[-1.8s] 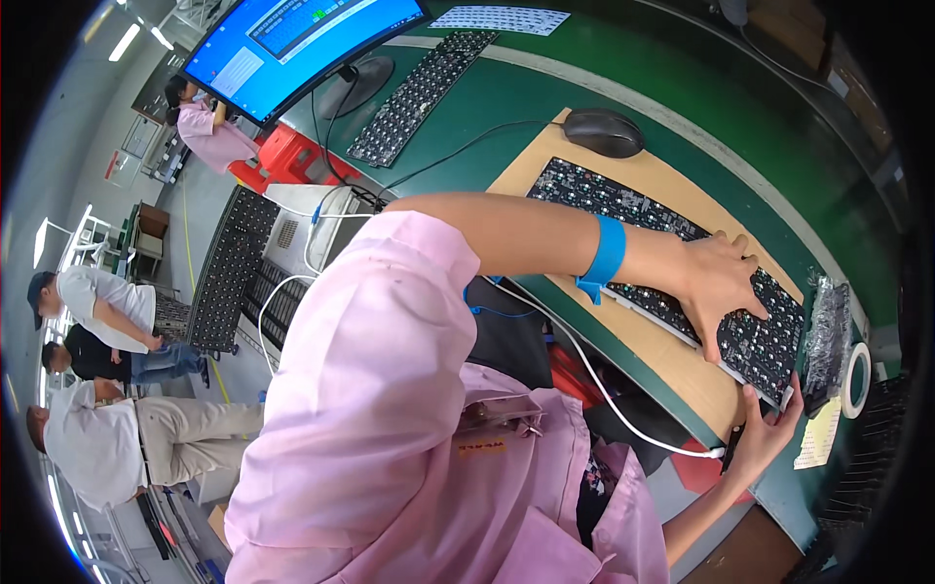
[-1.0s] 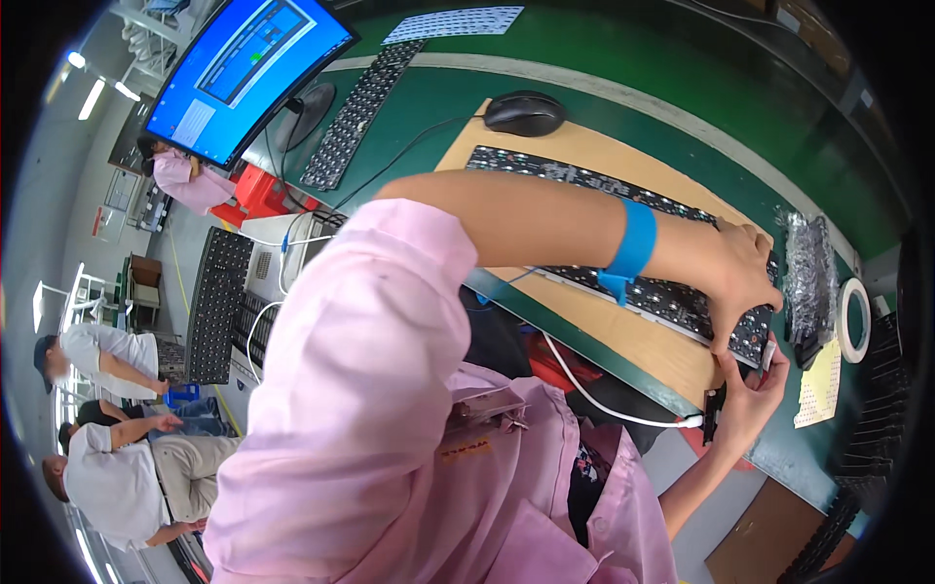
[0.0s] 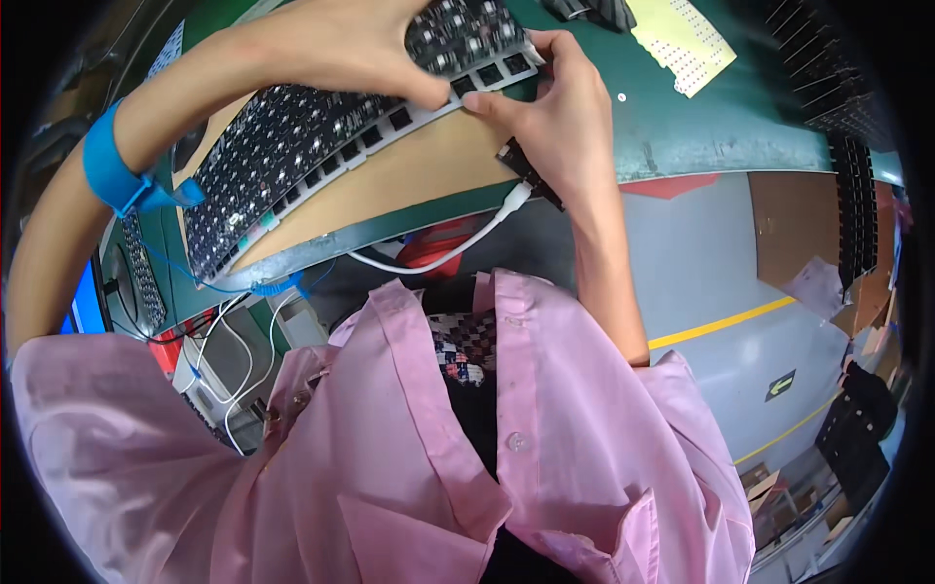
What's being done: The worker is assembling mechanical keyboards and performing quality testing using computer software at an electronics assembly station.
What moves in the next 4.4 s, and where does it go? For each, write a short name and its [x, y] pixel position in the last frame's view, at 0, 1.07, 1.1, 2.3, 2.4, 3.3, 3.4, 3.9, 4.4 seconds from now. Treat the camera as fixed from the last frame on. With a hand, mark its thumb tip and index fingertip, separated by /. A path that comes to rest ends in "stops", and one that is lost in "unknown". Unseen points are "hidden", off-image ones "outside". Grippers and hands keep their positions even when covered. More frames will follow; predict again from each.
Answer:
black keyboard circuit board: [329, 117] [177, 190] [187, 183] [147, 221] stops
black keyboard circuit board: [212, 451] [212, 451] [212, 451] [210, 445] [201, 452] [351, 283] [333, 230] [361, 125] [364, 131]
white keyboard plate with teal and red switches: [365, 143] [362, 117] [360, 113] [301, 126] [301, 126] [301, 126] [301, 126] [301, 126] hidden
white test cable with adapter board and red lead: [529, 175] [609, 177] [605, 175] [630, 175] [576, 188] [577, 195] [577, 196] [578, 199] [575, 192]
left hand: [456, 107]/[480, 8] [112, 123]/[96, 117] [123, 122]/[105, 117] [222, 493]/[220, 480] [224, 504]/[225, 491] [157, 309]/[161, 265] [165, 298]/[162, 267] [235, 227]/[196, 163] [248, 257]/[219, 167]
right hand: [483, 105]/[524, 52] [564, 97]/[590, 43] [561, 97]/[586, 42] [661, 77]/[640, 69] [612, 77]/[578, 87] [610, 190]/[620, 137] [575, 137]/[594, 84] [506, 78]/[564, 41] [511, 64]/[562, 29]

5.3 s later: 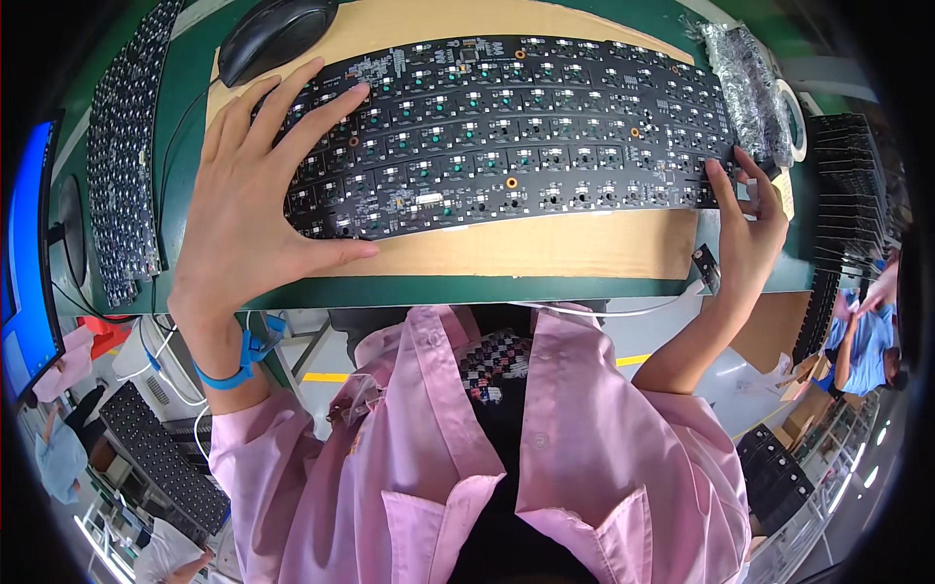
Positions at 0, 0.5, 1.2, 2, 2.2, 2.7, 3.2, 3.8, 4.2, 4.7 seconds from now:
black keyboard circuit board: [519, 128] [513, 131] [516, 131] [528, 129] [504, 133] [501, 136] [503, 129] [499, 89] [495, 118] hidden
white keyboard plate with teal and red switches: hidden hidden hidden [530, 196] [486, 200] [482, 196] [486, 190] [507, 146] [530, 158] outside
white test cable with adapter board and red lead: [707, 269] [706, 267] [703, 266] [699, 300] [546, 319] [506, 326] [498, 314] [315, 55] stops
right hand: [710, 164]/[734, 155] [709, 164]/[732, 153] [709, 166]/[730, 155] [755, 211]/[764, 180] [524, 225]/[542, 189] [506, 215]/[519, 207] [503, 202]/[523, 208] [692, 86]/[711, 74] [722, 114]/[727, 103] [809, 82]/[814, 82]

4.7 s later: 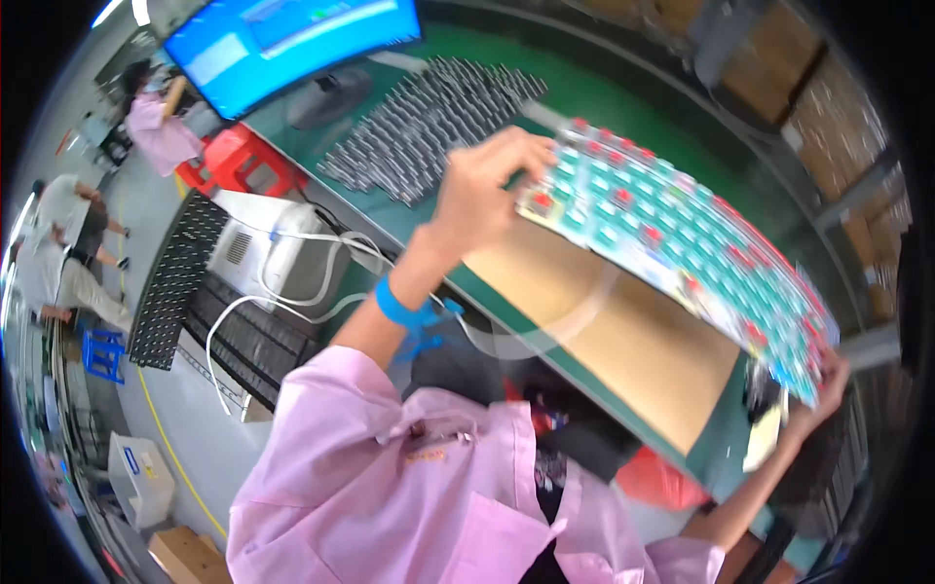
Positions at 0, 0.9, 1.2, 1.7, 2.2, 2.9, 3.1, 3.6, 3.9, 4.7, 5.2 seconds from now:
white keyboard plate with teal and red switches: [687, 248] [628, 299] [621, 301] [620, 294] [619, 297] [621, 289] [624, 291] [619, 297] [620, 301] [621, 323] [617, 308]
plastic-wrapped pressing bar: [760, 387] [760, 387] [760, 387] [760, 387] [754, 357] [751, 345] [751, 345] [757, 356] [746, 299] [565, 250] [756, 362]
left hand: [526, 191]/[532, 181] [515, 288]/[516, 267] [507, 284]/[514, 264] [500, 228]/[516, 216] [516, 232]/[517, 226] [498, 285]/[504, 250] [501, 296]/[514, 259] [521, 257]/[526, 241] [536, 268]/[548, 245] [523, 273]/[534, 232] [521, 272]/[528, 230]
right hand: [812, 364]/[815, 364] [628, 367]/[625, 326] [665, 385]/[667, 349] [769, 376]/[786, 361] [769, 367]/[785, 367] [617, 357]/[629, 318] [612, 382]/[619, 344] [761, 378]/[777, 363] [738, 346]/[755, 327] [624, 292]/[618, 256] [763, 383]/[771, 376]

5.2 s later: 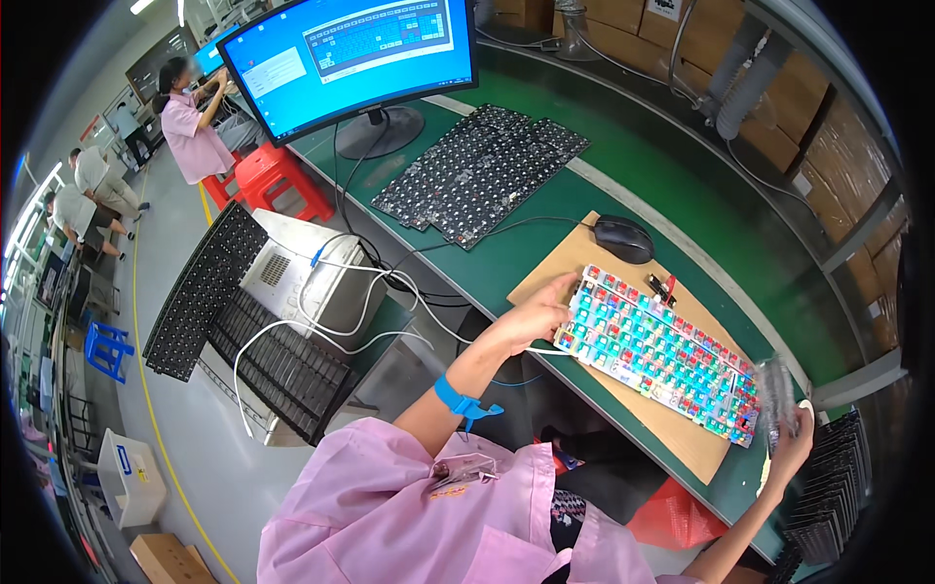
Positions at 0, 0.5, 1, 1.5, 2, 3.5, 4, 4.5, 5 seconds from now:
plastic-wrapped pressing bar: [776, 404] [764, 404] [648, 290] [634, 255] [599, 352] [788, 407] stops
left hand: [569, 318]/[576, 278] [569, 317]/[577, 277] [569, 317]/[575, 273] [570, 315]/[574, 275] [571, 316]/[580, 274] [580, 281]/[580, 238] [671, 473]/[707, 413] [645, 469]/[688, 423] [626, 454]/[679, 415]
right hand: [781, 424]/[789, 417] [770, 422]/[779, 419] [669, 316]/[669, 295] [661, 289]/[661, 272] [639, 375]/[634, 355] [778, 429]/[788, 428] [738, 370]/[746, 347] [768, 356]/[761, 343] [763, 356]/[761, 342]

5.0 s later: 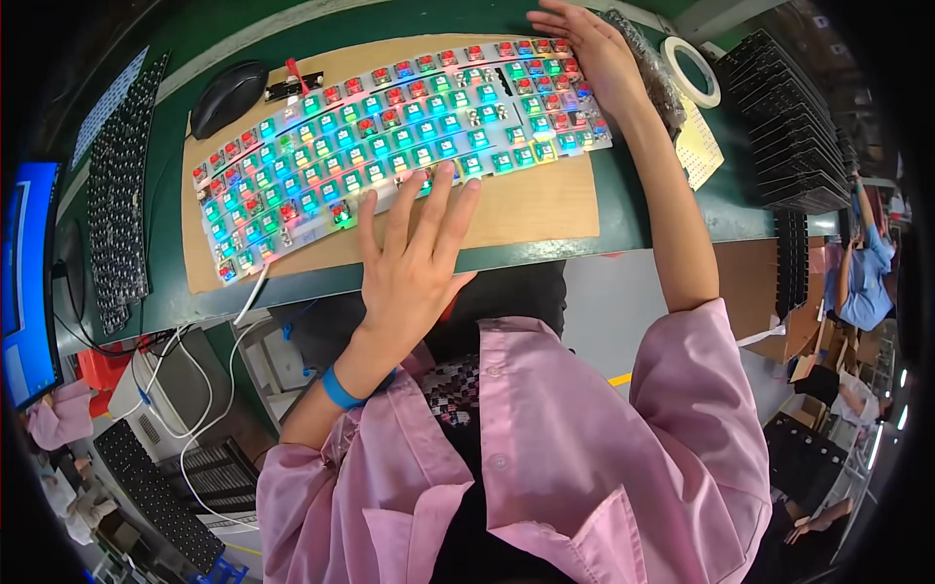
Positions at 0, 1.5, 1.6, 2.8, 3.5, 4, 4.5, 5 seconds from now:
left hand: [467, 266]/[475, 185] [476, 243]/[484, 177] [476, 243]/[484, 177] [467, 226]/[478, 185] [466, 226]/[477, 182] [461, 235]/[467, 182] [471, 240]/[483, 175] [466, 222]/[476, 182]
right hand: [555, 18]/[539, 5] [553, 22]/[547, 1] [554, 21]/[548, 1] [555, 25]/[549, 18] [554, 18]/[551, 16] [554, 63]/[550, 32] [547, 143]/[584, 78] [549, 137]/[601, 74]

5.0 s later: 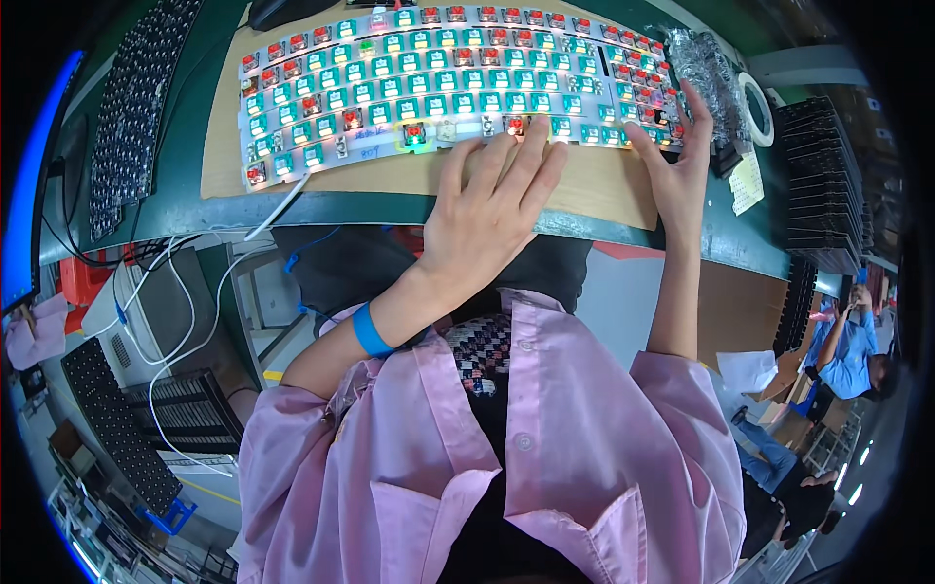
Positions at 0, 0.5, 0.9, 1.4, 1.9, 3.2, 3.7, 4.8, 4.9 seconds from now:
black keyboard circuit board: hidden hidden hidden hidden hidden [506, 96] [553, 107] hidden hidden
white keyboard plate with teal and red switches: [460, 83] [455, 80] [455, 80] [438, 65] [462, 66] [506, 156] [523, 159] [456, 83] [469, 81]
white test cable with adapter board and red lead: outside outside outside outside outside [415, 248] [663, 214] [578, 208] [579, 201]
left hand: [525, 185]/[549, 148] [520, 211]/[559, 144] [526, 226]/[563, 173] [275, 193]/[258, 172] [306, 185]/[279, 174] [381, 178]/[446, 69] [441, 150]/[529, 36] [521, 172]/outside unknown
right hand: [623, 127]/[683, 85] [640, 126]/[694, 90] [661, 118]/[703, 90] [465, 182]/[468, 95] [622, 139]/[636, 87] [426, 195]/[446, 206] [739, 191]/[727, 170] [624, 149]/[664, 146] [657, 152]/[675, 155]

